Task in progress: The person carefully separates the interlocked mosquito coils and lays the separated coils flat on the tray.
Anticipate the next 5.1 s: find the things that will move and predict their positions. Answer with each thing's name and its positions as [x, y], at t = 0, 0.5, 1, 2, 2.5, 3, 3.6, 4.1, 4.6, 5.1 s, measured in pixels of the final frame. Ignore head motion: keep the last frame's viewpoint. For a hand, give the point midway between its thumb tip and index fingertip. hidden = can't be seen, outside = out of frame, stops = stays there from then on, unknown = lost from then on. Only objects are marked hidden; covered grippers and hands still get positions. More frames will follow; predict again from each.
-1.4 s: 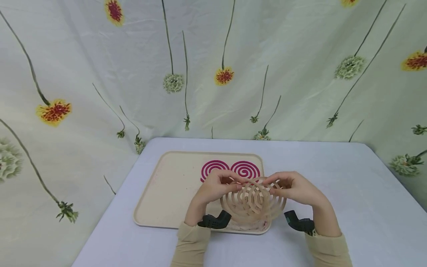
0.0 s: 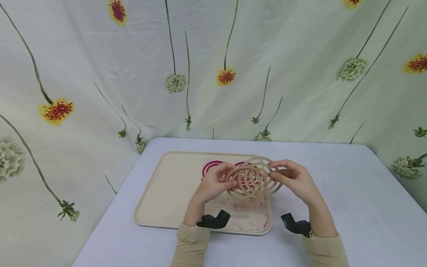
tan mosquito coil: [246, 182] [247, 179] [242, 161] [246, 186] [248, 177] [246, 159] [245, 165] [246, 167] [235, 152] [234, 158]
tan mosquito coil: [263, 177] [263, 185] [262, 162] [262, 185] [268, 177] [271, 156] [271, 163] [272, 169] [279, 151] [278, 153]
left hand: [230, 177] [230, 173] [226, 161] [230, 180] [230, 174] [228, 164] [230, 165] [230, 168] [221, 158] [217, 162]
right hand: [262, 171] [262, 174] [267, 159] [264, 178] [269, 168] [275, 156] [275, 159] [272, 163] [283, 153] [285, 155]

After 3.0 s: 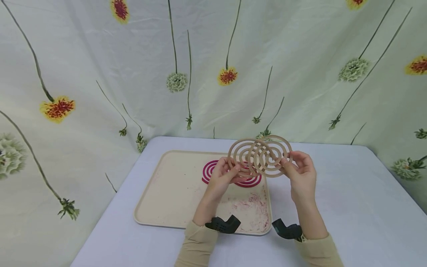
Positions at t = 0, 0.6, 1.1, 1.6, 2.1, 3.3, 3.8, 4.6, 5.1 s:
tan mosquito coil: [248, 159] [246, 165] [247, 167] [237, 151] [235, 158] [228, 166] [216, 171] [214, 177] [214, 189]
tan mosquito coil: [272, 156] [273, 163] [273, 169] [281, 152] [280, 154] [266, 165] [258, 156] [252, 175] [252, 193]
left hand: [230, 164] [231, 165] [232, 168] [222, 158] [219, 162] [212, 168] [201, 170] [196, 171] [199, 178]
right hand: [277, 156] [276, 159] [273, 163] [285, 153] [287, 155] [273, 157] [264, 162] [261, 171] [256, 179]

